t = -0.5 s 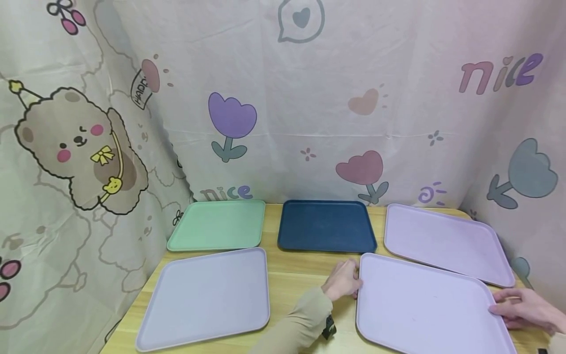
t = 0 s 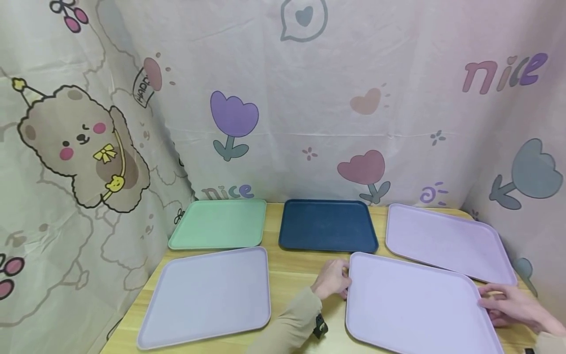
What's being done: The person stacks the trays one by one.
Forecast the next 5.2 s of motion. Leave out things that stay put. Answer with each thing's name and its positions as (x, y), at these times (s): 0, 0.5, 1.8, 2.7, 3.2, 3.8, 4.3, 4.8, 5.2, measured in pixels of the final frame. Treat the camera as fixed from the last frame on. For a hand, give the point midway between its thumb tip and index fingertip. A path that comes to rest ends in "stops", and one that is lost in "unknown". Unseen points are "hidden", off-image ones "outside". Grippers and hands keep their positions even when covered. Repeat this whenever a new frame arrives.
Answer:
lavender plastic tray: (417, 304) (392, 303) (339, 299) (334, 298) stops
left hand: (345, 279) (323, 278) (273, 280) (268, 281) (269, 280) (269, 277) (268, 274) (268, 262) (266, 253)

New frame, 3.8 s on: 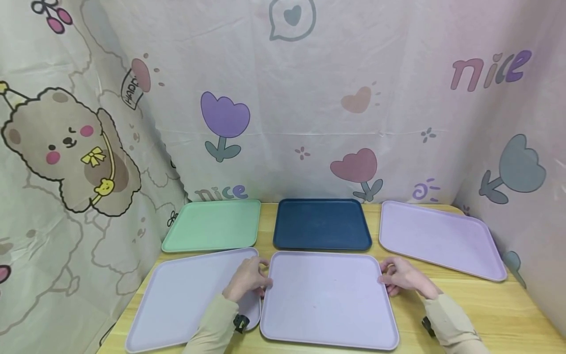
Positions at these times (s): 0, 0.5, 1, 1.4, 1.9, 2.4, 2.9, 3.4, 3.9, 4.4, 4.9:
left hand: (263, 277) (262, 274) (262, 262) (260, 253) (240, 246) (195, 248) (157, 264) (153, 272) (151, 273) (150, 272) (144, 275)
right hand: (377, 281) (378, 279) (378, 268) (376, 261) (351, 253) (300, 255) (257, 270) (244, 272) (237, 273) (241, 268) (247, 269)

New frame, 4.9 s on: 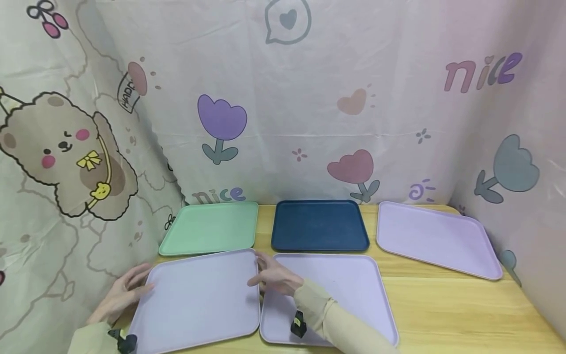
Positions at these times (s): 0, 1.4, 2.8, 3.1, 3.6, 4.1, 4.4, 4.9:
lavender plastic tray: (199, 298) (236, 271) (295, 269) (306, 275) (320, 285) (325, 290) stops
left hand: (142, 278) (177, 254) (231, 248) (243, 253) (256, 261) (260, 265) stops
right hand: (245, 271) (285, 247) (348, 250) (360, 256) (374, 266) (377, 270) (376, 271) (373, 274)

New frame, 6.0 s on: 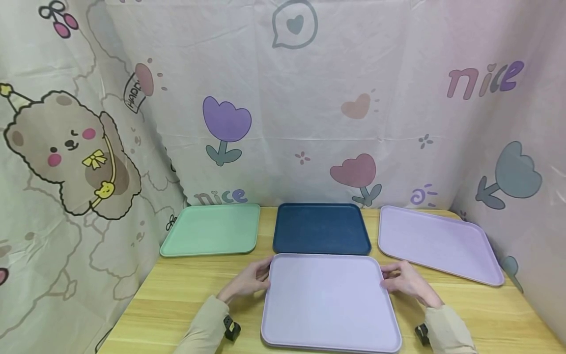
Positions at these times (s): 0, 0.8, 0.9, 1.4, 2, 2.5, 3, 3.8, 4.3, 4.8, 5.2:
left hand: (266, 273) (266, 274) (266, 274) (266, 274) (266, 274) (265, 272) (265, 262) (265, 242) (268, 226) (270, 223) (272, 223)
right hand: (378, 281) (377, 282) (377, 282) (377, 282) (376, 283) (379, 271) (376, 255) (371, 238) (364, 226) (359, 223) (358, 224)

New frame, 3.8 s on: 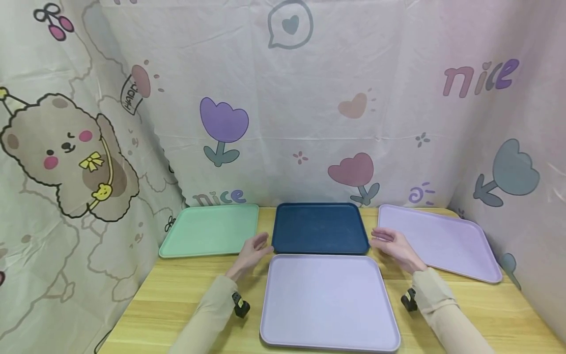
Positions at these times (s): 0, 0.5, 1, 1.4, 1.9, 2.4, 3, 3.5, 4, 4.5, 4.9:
dark blue plastic tray: (319, 228) (319, 228) (319, 228) (321, 227) (320, 228) (320, 226) (321, 223) (321, 224) (322, 230) (323, 244) (325, 253)
left hand: (263, 242) (266, 226) (268, 223) (270, 223) (272, 224) (273, 223) (269, 221) (264, 222) (261, 228) (258, 241) (257, 250)
right hand: (369, 236) (362, 225) (358, 222) (356, 223) (355, 224) (356, 223) (362, 217) (367, 216) (371, 224) (373, 238) (376, 243)

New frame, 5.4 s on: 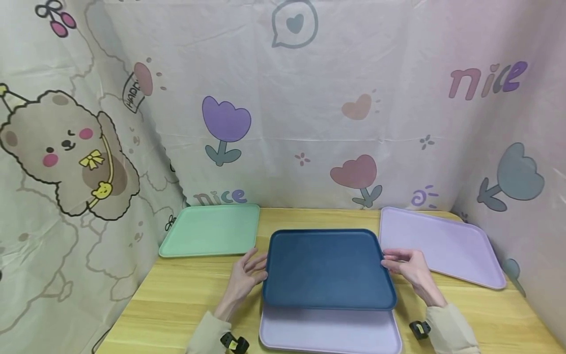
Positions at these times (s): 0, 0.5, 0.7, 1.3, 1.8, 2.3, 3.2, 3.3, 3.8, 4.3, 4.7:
dark blue plastic tray: (327, 268) (329, 281) (329, 285) (328, 292) (328, 294) (328, 295) (328, 296) (328, 296) (329, 300) stops
left hand: (255, 263) (255, 273) (254, 276) (253, 280) (254, 280) (263, 264) (268, 262) (268, 263) (268, 268) stops
right hand: (381, 260) (383, 273) (383, 277) (383, 285) (383, 288) (376, 266) (374, 267) (374, 268) (375, 272) stops

